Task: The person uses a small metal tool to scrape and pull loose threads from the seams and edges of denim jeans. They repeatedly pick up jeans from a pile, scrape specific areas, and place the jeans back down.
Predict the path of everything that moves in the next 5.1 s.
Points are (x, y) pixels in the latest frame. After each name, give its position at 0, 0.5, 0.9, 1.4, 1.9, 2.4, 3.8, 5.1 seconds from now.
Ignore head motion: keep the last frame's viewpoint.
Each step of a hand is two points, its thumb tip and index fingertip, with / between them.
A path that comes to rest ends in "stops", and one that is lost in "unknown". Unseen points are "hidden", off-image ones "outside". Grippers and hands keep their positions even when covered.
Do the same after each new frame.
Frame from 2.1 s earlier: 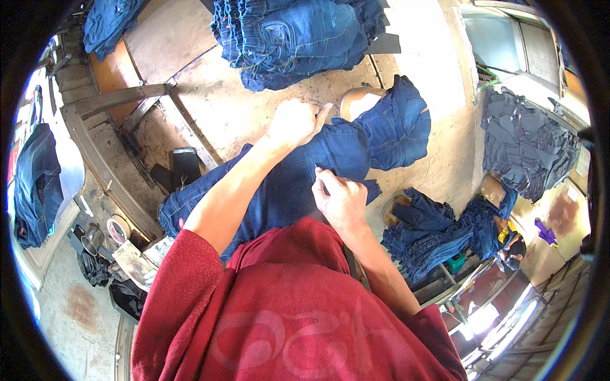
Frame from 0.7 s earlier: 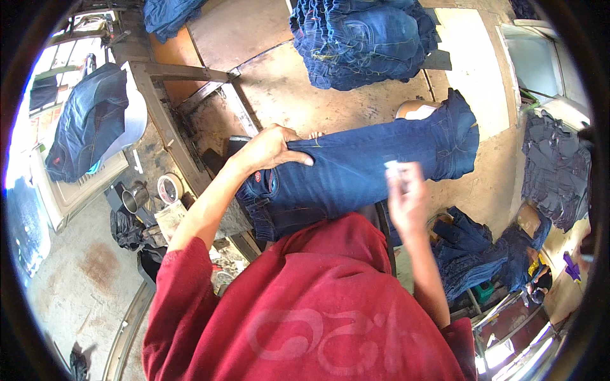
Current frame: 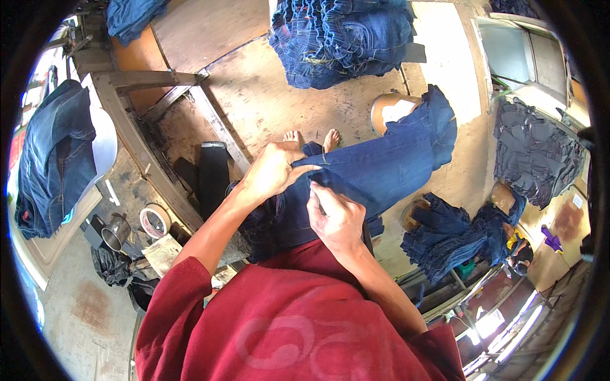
small metal blade tool: (313, 184) (315, 185) (316, 189) (319, 180) (322, 191) (322, 194) (326, 192) (382, 205)
left hand: (312, 171)/(307, 161) (312, 169)/(305, 160) (312, 168)/(305, 160) (314, 168)/(308, 158) (315, 163)/(306, 155) (314, 161)/(303, 154) (313, 160)/(299, 156) (285, 231)/(252, 214)
right hand: (313, 198)/(314, 187) (317, 196)/(316, 190) (318, 195)/(317, 189) (321, 193)/(321, 188) (321, 197)/(323, 199) (323, 200)/(322, 195) (326, 199)/(325, 194) (378, 206)/(378, 199)

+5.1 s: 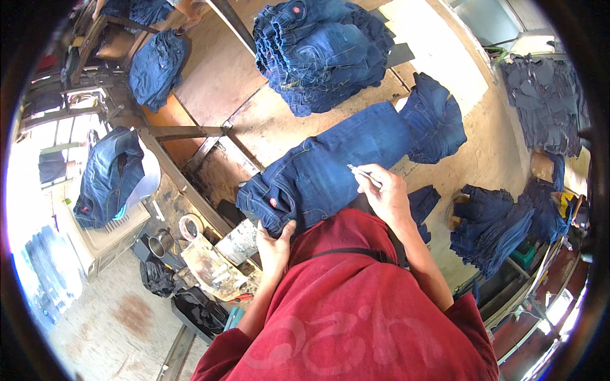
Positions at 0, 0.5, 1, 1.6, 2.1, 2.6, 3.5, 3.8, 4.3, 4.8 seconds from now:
small metal blade tool: (363, 174) (359, 184) (352, 192) (321, 214) (329, 198) (307, 213) (312, 209) (313, 208) (360, 136) (387, 130)
left hand: (291, 220)/(268, 214) (297, 211)/(304, 199) (294, 225)/(296, 207) (299, 232)/(299, 210) (300, 226)/(299, 206) (301, 227)/(300, 206) (302, 229)/(302, 206) (300, 229)/(301, 205) (300, 207)/(296, 189) (282, 175)/(271, 175)
right hand: (359, 176)/(357, 171) (358, 187)/(354, 180) (350, 196)/(347, 188) (318, 220)/(324, 219) (328, 204)/(332, 204) (311, 210)/(318, 209) (314, 212)/(312, 205) (314, 212)/(312, 204) (354, 143)/(360, 140) (382, 136)/(388, 130)

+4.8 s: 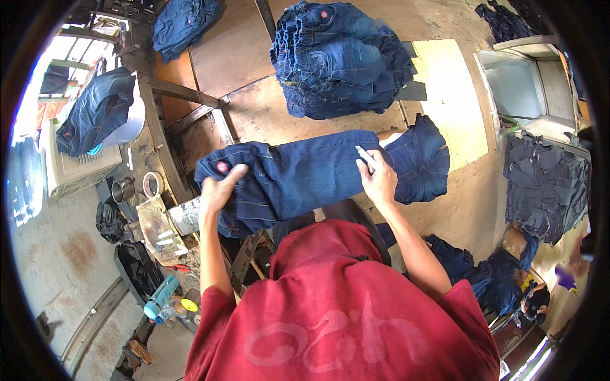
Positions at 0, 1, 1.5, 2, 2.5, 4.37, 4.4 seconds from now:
small metal blade tool: (365, 156) (367, 162) (375, 173) (335, 195) (335, 194) (331, 219) (327, 223)
blue denim jeans: (295, 176) (324, 167) (328, 166) (330, 165) (329, 165) (309, 166) (308, 164)
left hand: (249, 165)/(240, 162) (314, 185)/(309, 176) (312, 190)/(316, 180) (306, 203)/(315, 192) (302, 200)/(313, 192) (228, 172)/(245, 168) (230, 181)/(242, 174)
right hand: (358, 160)/(366, 157) (347, 173)/(362, 170) (362, 176)/(371, 174) (338, 202)/(344, 193) (335, 211)/(339, 201) (322, 228)/(319, 202) (320, 232)/(315, 209)

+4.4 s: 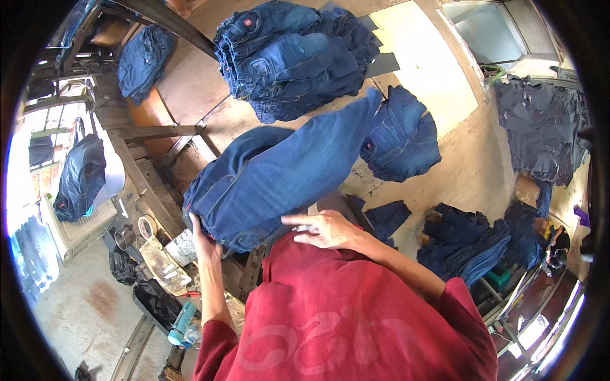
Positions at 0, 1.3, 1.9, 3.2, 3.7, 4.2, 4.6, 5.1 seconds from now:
small metal blade tool: (303, 229) (267, 184) (270, 186) (278, 191) (280, 192) (304, 174) (282, 197) (281, 191)
blue denim jeans: (276, 173) (265, 188) (269, 185) (275, 185) (277, 184) (260, 185) (263, 187) (261, 178)
left hand: (206, 210)/(218, 199) (281, 128)/(269, 135) (281, 125)/(269, 137) (278, 124)/(270, 137) (278, 124)/(270, 136) (239, 149)/(217, 147) (251, 232)/(236, 226) (250, 204)/(248, 199)
right hand: (297, 239)/(289, 217) (273, 194)/(269, 187) (277, 196)/(274, 194) (283, 200)/(279, 195) (282, 199)/(280, 195) (297, 180)/(300, 172) (277, 196)/(277, 188) (275, 192)/(277, 188)

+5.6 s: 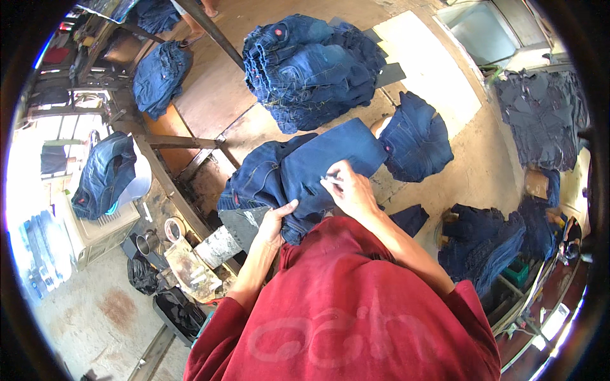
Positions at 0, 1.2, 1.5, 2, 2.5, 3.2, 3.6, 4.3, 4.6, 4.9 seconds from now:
small metal blade tool: (331, 179) (399, 162) (415, 140) (407, 149) (401, 155) (434, 150) (392, 147) (399, 178) (393, 139) (421, 134)
blue denim jeans: (300, 176) (303, 178) (314, 172) (415, 73) (322, 59) (312, 67) stops
blue denim jeans: (416, 139) (416, 139) (416, 139) (416, 139) (416, 139) (426, 131) (399, 115) (310, 188) (320, 175) (305, 189)
left hand: (296, 204)/(299, 195) (264, 205)/(261, 197) (254, 195)/(250, 187) (385, 40)/(381, 33) (272, 81)/(271, 58) (380, 102)/(377, 101) (379, 107)/(381, 110) (234, 190)/(247, 183) (239, 194)/(252, 188) (214, 198)/(223, 198)
right hand: (328, 180)/(333, 176) (382, 155)/(385, 164) (403, 132)/(406, 142) (523, 108)/(515, 108) (396, 162)/(404, 156) (423, 149)/(431, 146) (387, 157)/(398, 140) (375, 178)/(384, 176) (378, 134)/(375, 137) (374, 140)/(369, 148)

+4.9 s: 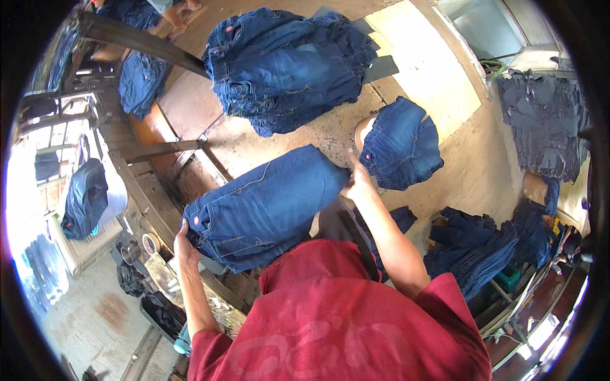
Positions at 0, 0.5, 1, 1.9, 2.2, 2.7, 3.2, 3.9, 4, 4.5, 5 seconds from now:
small metal blade tool: (395, 154) (456, 153) (234, 234) (323, 194) (292, 188) (293, 183) (287, 171) (291, 172) (292, 178) (296, 179) (297, 182)
blue denim jeans: (267, 208) (300, 187) (280, 194) (273, 206) (278, 200) (274, 205) (275, 202) (277, 203) (278, 206) stops
left hand: (181, 217)/(191, 215) (348, 206)/(348, 167) (350, 203)/(345, 187) (266, 186)/(238, 165) (311, 145)/(286, 151) (308, 134)/(290, 144) stops
right hand: (345, 154)/(340, 160) (436, 125)/(436, 133) (244, 226)/(238, 222) (327, 199)/(333, 190) (297, 198)/(295, 189) (297, 196)/(292, 184) (291, 178)/(287, 171) (295, 181)/(292, 175) (298, 187)/(295, 181) stops

